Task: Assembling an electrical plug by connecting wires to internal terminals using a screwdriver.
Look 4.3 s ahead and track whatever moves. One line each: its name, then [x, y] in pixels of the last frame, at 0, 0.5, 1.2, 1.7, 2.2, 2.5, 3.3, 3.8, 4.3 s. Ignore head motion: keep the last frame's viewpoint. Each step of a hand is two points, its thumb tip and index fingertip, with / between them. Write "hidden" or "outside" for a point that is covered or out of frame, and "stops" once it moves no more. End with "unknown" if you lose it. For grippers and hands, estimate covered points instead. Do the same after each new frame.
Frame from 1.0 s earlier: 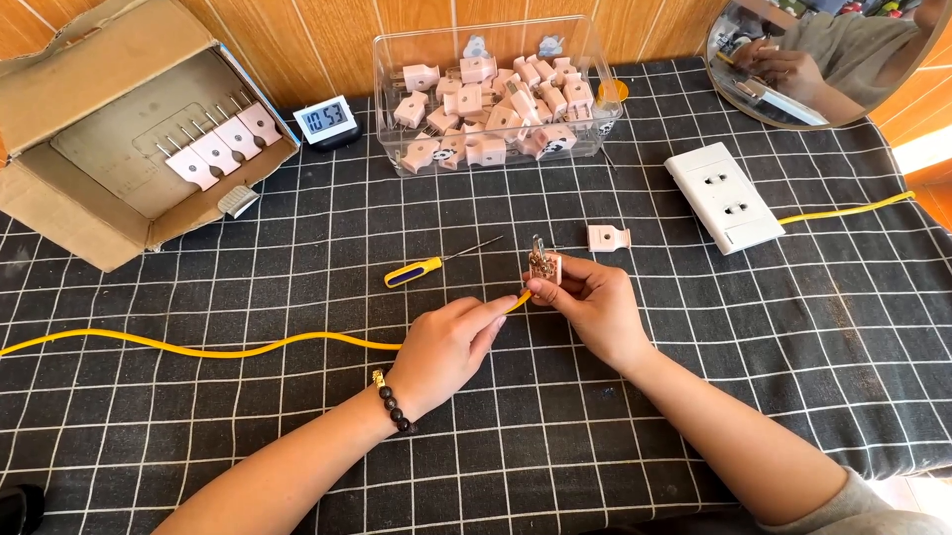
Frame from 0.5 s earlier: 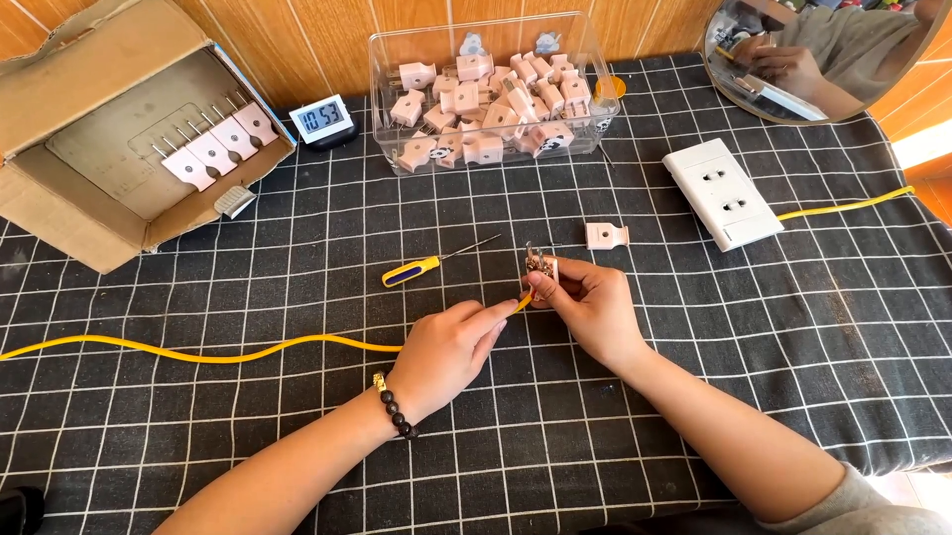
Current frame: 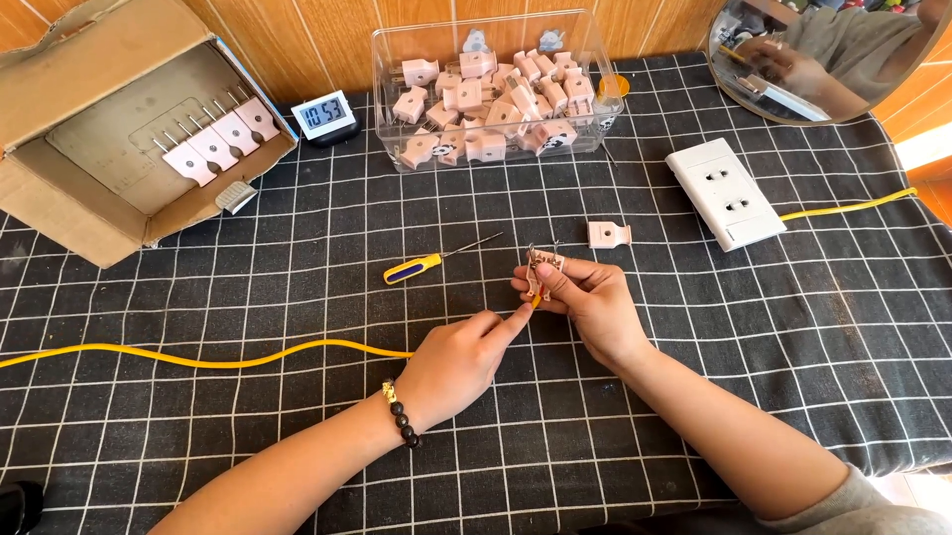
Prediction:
pink plug body with metal prongs: [544, 272] [516, 300] [525, 309] [524, 300] [527, 294] [533, 294] [531, 287] [526, 288] [536, 281]
pink plug cover: [607, 235] [607, 235] [621, 237] [540, 267] [459, 297] [523, 297] [524, 282] [523, 283] [535, 274]
long yellow cable: [250, 363] [249, 364] [241, 370] [224, 369] [248, 366] [250, 362] [253, 362] [254, 357] [255, 347]
left hand: [499, 340]/[528, 314] [498, 295]/[505, 272] [608, 246]/[608, 235] [507, 236]/[504, 234] [461, 313]/[465, 279] [515, 325]/[530, 289] [516, 316]/[524, 300] [512, 316]/[519, 309] [565, 372]/[579, 361]
right hand: [535, 264]/[525, 251] [503, 303]/[493, 295] [518, 300]/[509, 311] [519, 295]/[508, 303] [522, 288]/[510, 290] [523, 287]/[511, 286] [530, 299]/[507, 273] [521, 306]/[504, 290] [531, 289]/[519, 280]

